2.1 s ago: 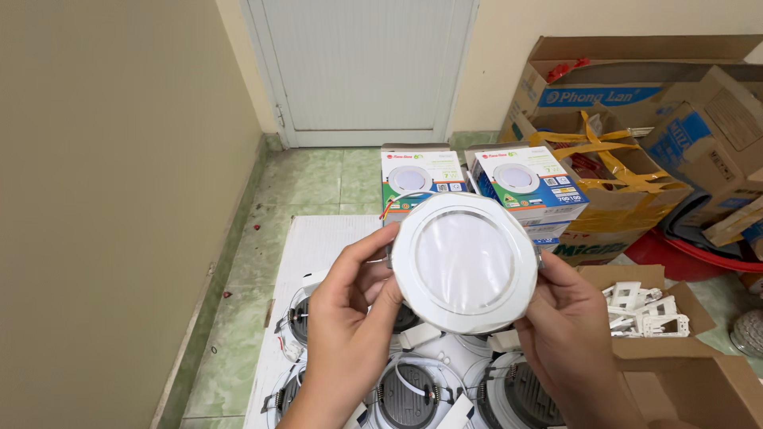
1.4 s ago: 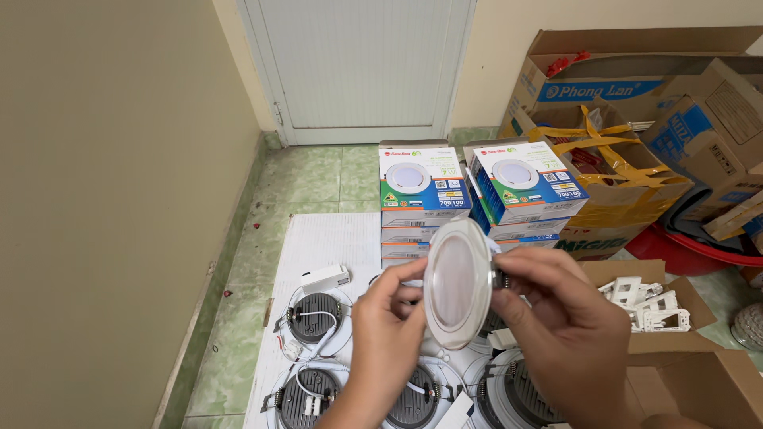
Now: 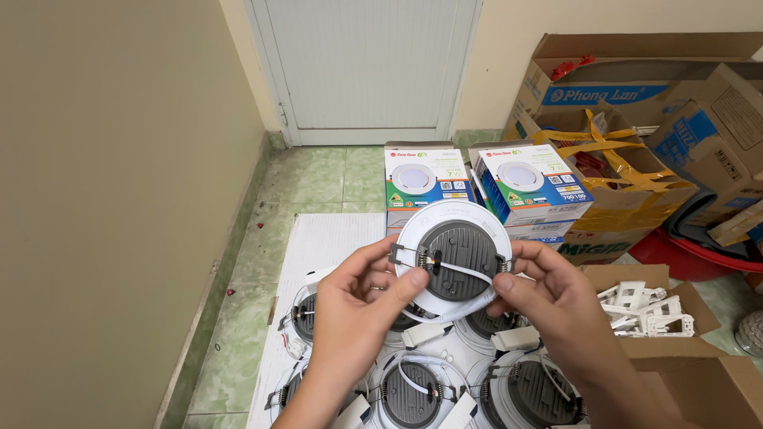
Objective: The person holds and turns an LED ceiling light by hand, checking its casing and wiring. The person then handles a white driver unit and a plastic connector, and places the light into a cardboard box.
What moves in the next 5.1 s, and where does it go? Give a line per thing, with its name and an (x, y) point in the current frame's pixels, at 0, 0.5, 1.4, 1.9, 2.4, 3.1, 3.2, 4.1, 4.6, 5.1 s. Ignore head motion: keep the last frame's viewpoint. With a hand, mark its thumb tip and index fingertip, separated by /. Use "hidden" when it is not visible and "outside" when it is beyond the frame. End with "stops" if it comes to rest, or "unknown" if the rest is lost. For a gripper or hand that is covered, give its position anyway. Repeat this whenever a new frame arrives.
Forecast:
round white LED ceiling light: (453, 257) (462, 246) (454, 251) (460, 265) (459, 266) (453, 254) (451, 255) (462, 279) (454, 253) (464, 273)
left hand: (417, 275)/(399, 238) (430, 286)/(399, 231) (425, 286)/(393, 228) (400, 267)/(409, 250) (403, 269)/(407, 249) (403, 271)/(394, 238) (403, 272)/(394, 240) (456, 321)/(439, 286) (399, 270)/(387, 257) (426, 287)/(430, 267)
right hand: (500, 281)/(494, 256) (503, 287)/(516, 235) (505, 287)/(511, 237) (523, 265)/(501, 245) (522, 269)/(501, 241) (509, 276)/(496, 268) (501, 276)/(489, 274) (459, 310)/(440, 294) (499, 284)/(489, 269) (481, 331)/(492, 293)

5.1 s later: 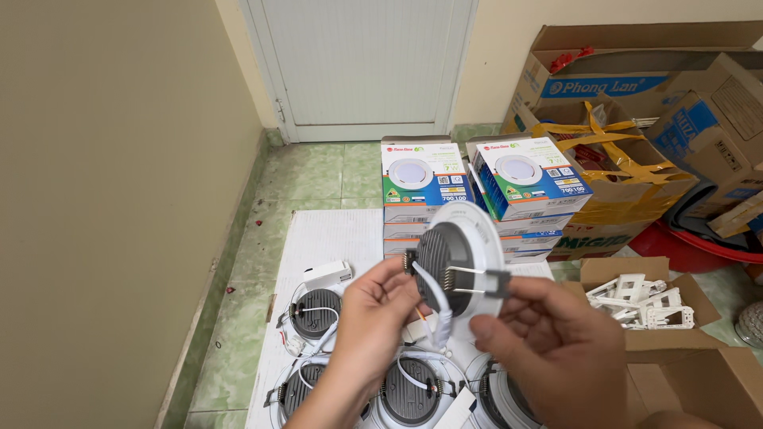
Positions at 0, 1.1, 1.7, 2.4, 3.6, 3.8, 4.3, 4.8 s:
round white LED ceiling light: (459, 268) (404, 254) (354, 244) (408, 293) hidden hidden hidden hidden
white LED driver unit with cable: hidden hidden (452, 276) (466, 291) (436, 302) (433, 299) (438, 297) (440, 307)
left hand: (422, 283)/(425, 262) (360, 266)/(356, 243) (316, 262)/(314, 243) (378, 301)/(374, 284) (404, 287)/(424, 259) (403, 285)/(419, 256) (410, 298)/(421, 261) (412, 303)/(414, 261)
right hand: (476, 326)/(487, 287) (468, 287)/(459, 266) (452, 292)/(452, 272) (471, 294)/(463, 278) (418, 341)/(448, 284) (421, 340)/(449, 281) (443, 335)/(453, 281) (447, 336)/(446, 285)

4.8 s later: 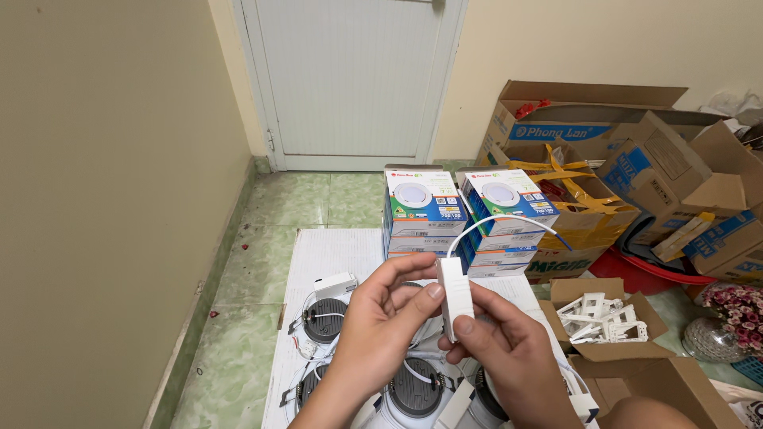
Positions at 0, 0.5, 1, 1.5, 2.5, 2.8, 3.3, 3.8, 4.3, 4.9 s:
white LED driver unit with cable: (454, 298) (460, 302) (477, 312) (476, 313) (455, 310) (457, 309) (454, 306) (456, 306) (457, 308) (448, 302)
left hand: (437, 291)/(434, 260) (447, 301)/(444, 262) (464, 311)/(457, 273) (463, 310)/(457, 273) (457, 309)/(445, 265) (454, 306)/(446, 265) (449, 301)/(443, 267) (442, 298)/(445, 264) (448, 298)/(439, 268) (448, 301)/(435, 262)
right hand: (460, 323)/(455, 285) (484, 314)/(442, 299) (498, 319)/(459, 297) (500, 323)/(465, 296) (477, 330)/(453, 305) (478, 330)/(450, 307) (459, 340)/(464, 311) (458, 344)/(462, 311) (445, 346)/(470, 319) (466, 338)/(457, 318)

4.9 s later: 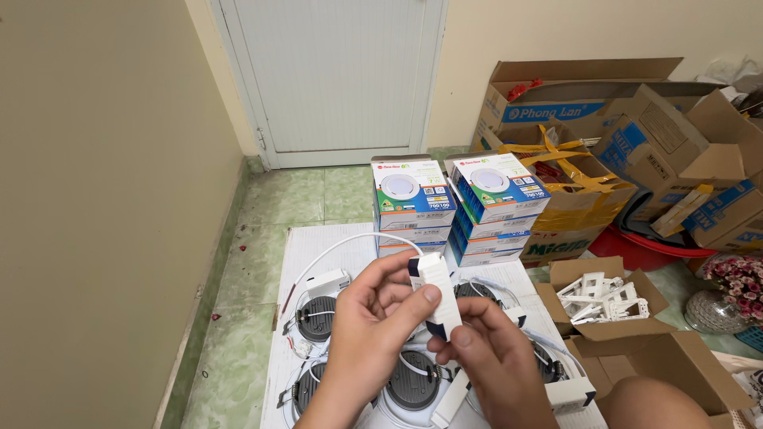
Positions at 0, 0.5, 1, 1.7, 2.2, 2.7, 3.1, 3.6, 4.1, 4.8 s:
white LED driver unit with cable: (435, 296) (439, 296) (440, 299) (443, 301) (456, 298) (455, 303) (470, 300) (474, 289) (433, 286) (413, 277)
left hand: (434, 295)/(420, 256) (433, 294)/(422, 253) (428, 293)/(437, 257) (432, 296)/(446, 263) (437, 288)/(434, 259) (440, 287)/(439, 261) (440, 287)/(445, 279) (451, 297)/(450, 278) (453, 300)/(446, 273) (381, 263)/(449, 292)
right hand: (456, 330)/(447, 310) (447, 333)/(441, 305) (425, 346)/(453, 309) (430, 338)/(462, 295) (474, 314)/(462, 289) (481, 307)/(463, 281) (507, 293)/(465, 280) (511, 290)/(473, 276) (463, 308)/(446, 269) (446, 352)/(439, 340)

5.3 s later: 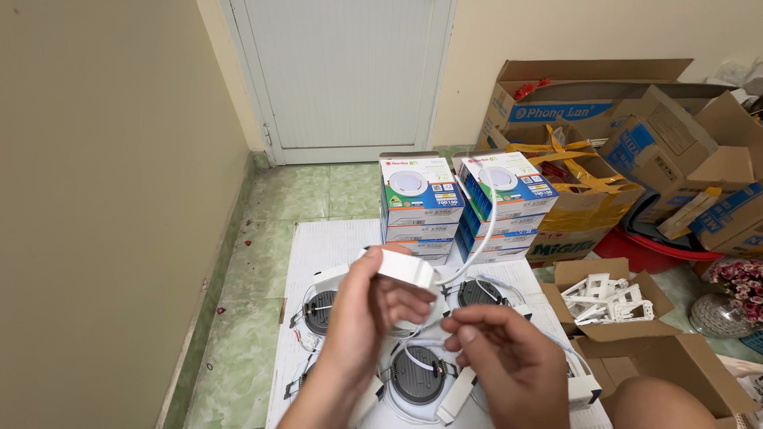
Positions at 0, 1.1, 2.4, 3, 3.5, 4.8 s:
round white LED ceiling light: hidden (406, 297) (430, 331) (438, 341) (442, 373) (482, 324)
white LED driver unit with cable: (401, 268) (470, 317) (487, 300) (478, 310) (495, 349) (534, 348)
left hand: (375, 252)/(420, 269) (400, 290)/(391, 290) (395, 306)/(413, 291) (405, 311)/(428, 295) (421, 329)/(450, 319) (443, 309)/(428, 296)
right hand: (465, 331)/(456, 317) (494, 304)/(484, 289) (489, 321)/(494, 296) (506, 344)/(483, 298) (501, 351)/(479, 323) (542, 329)/(515, 315)

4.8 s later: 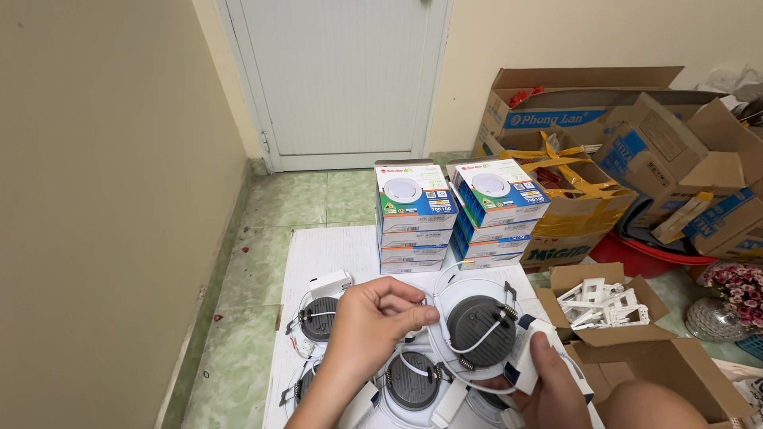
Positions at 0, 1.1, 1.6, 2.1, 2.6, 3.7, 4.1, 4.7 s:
round white LED ceiling light: (477, 330) hidden (538, 354) (482, 380) (474, 336) (505, 276) (502, 283) (480, 307)
white LED driver unit with cable: (529, 354) hidden (589, 389) (554, 386) (539, 350) (547, 334) (541, 341) (546, 331)
white and blue LED light box: (415, 195) (415, 195) (382, 247) (402, 362) (390, 398) (441, 400) (443, 391) (444, 384)
left hand: (438, 316)/(423, 303) (384, 186)/(363, 207) (340, 223)/(344, 229) (427, 299)/(424, 302) (438, 337)/(437, 320) (439, 325)/(463, 305) (438, 320)/(452, 290) (426, 308)/(442, 265)

